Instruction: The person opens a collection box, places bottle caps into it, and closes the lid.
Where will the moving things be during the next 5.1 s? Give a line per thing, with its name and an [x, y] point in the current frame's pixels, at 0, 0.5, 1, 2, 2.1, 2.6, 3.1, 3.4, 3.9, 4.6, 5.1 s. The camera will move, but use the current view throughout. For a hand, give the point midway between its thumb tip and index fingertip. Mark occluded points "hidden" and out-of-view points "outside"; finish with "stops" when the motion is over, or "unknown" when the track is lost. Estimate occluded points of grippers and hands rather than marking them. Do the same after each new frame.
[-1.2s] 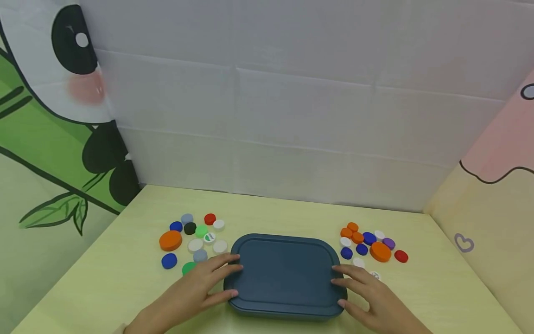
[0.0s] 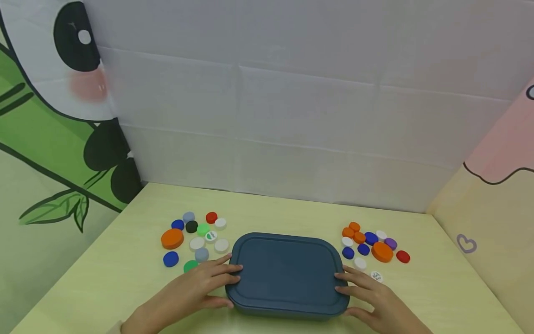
dark blue box lid: [288, 273] [289, 262] [292, 247] [290, 219] [290, 217] [290, 205] [288, 206] [286, 209] [286, 212] [285, 219] [285, 222]
left hand: [229, 292] [231, 272] [233, 247] [233, 210] [234, 207] [239, 191] [242, 192] [242, 194] [241, 201] [239, 209] [243, 211]
right hand: [331, 299] [336, 279] [341, 254] [333, 220] [333, 215] [326, 195] [320, 194] [318, 196] [318, 205] [311, 213] [309, 213]

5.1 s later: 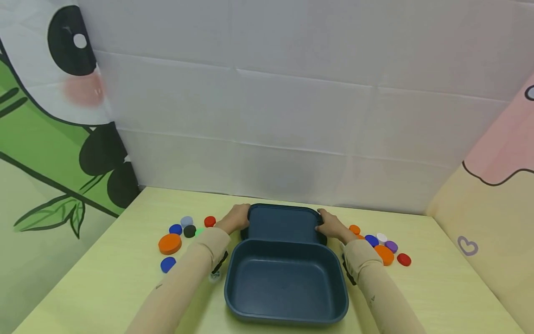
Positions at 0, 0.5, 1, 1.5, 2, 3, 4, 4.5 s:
blue bottle cap: [347, 258] [347, 258] [347, 258] [347, 258] [347, 258] [348, 256] [327, 249] [307, 270]
left hand: [242, 215] [243, 207] [244, 208] [243, 229] [240, 243] [239, 251] unknown
right hand: [309, 217] [311, 214] [324, 214] [334, 234] [337, 249] [338, 256] [314, 249] [296, 270]

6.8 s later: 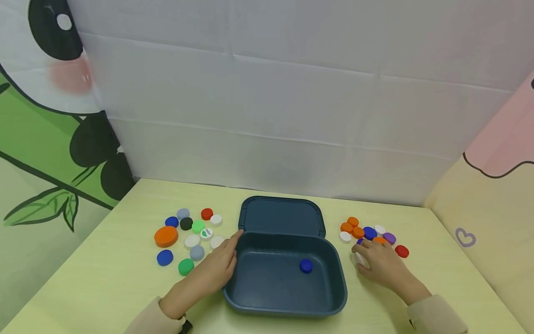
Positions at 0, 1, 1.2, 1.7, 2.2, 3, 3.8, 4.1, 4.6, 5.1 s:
white bottle cap: [360, 258] [344, 242] [332, 244] [310, 267] [310, 280] stops
right hand: [347, 258] [335, 242] [323, 245] [301, 267] [301, 283] [300, 270] [349, 257] [362, 264] [364, 275] [364, 273]

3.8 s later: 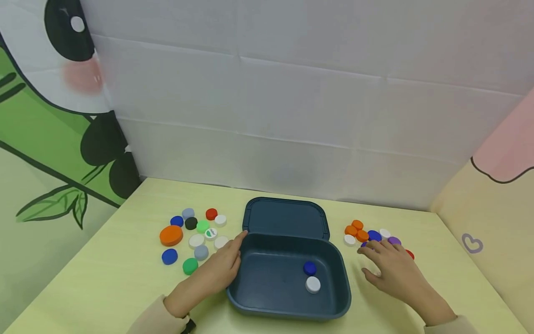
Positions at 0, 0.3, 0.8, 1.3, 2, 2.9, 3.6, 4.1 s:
white bottle cap with printed text: hidden hidden [379, 275] [379, 274] [358, 259] [300, 267] [290, 276] [290, 275]
right hand: [352, 260] [365, 267] [367, 278] [367, 276] [348, 259] [291, 268] [281, 276] [285, 265]

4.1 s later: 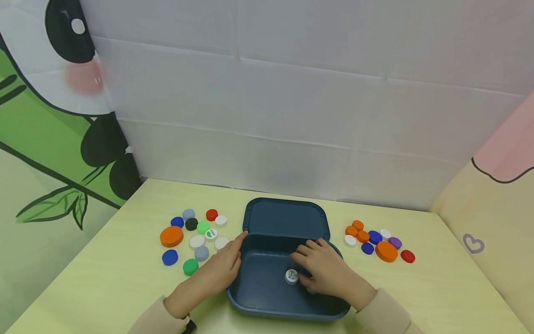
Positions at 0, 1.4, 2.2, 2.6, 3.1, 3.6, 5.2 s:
white bottle cap: [350, 240] [352, 241] [349, 240] [348, 233] [326, 236] [304, 258] [297, 264]
right hand: [286, 266] [339, 237] [340, 240] [337, 232] [318, 237] [295, 259] [303, 244]

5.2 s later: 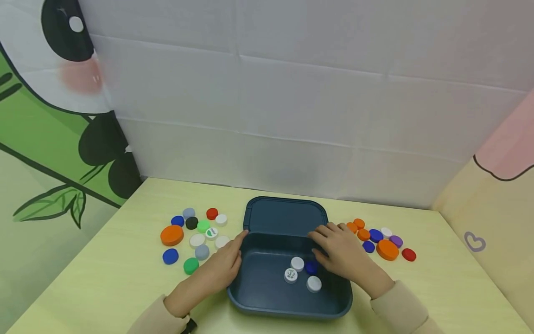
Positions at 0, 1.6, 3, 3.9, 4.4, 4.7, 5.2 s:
blue bottle cap: [369, 246] [368, 246] [312, 266] [301, 290] stops
right hand: [304, 243] [356, 245] [301, 266] [290, 292] [293, 281] [303, 264] [326, 234]

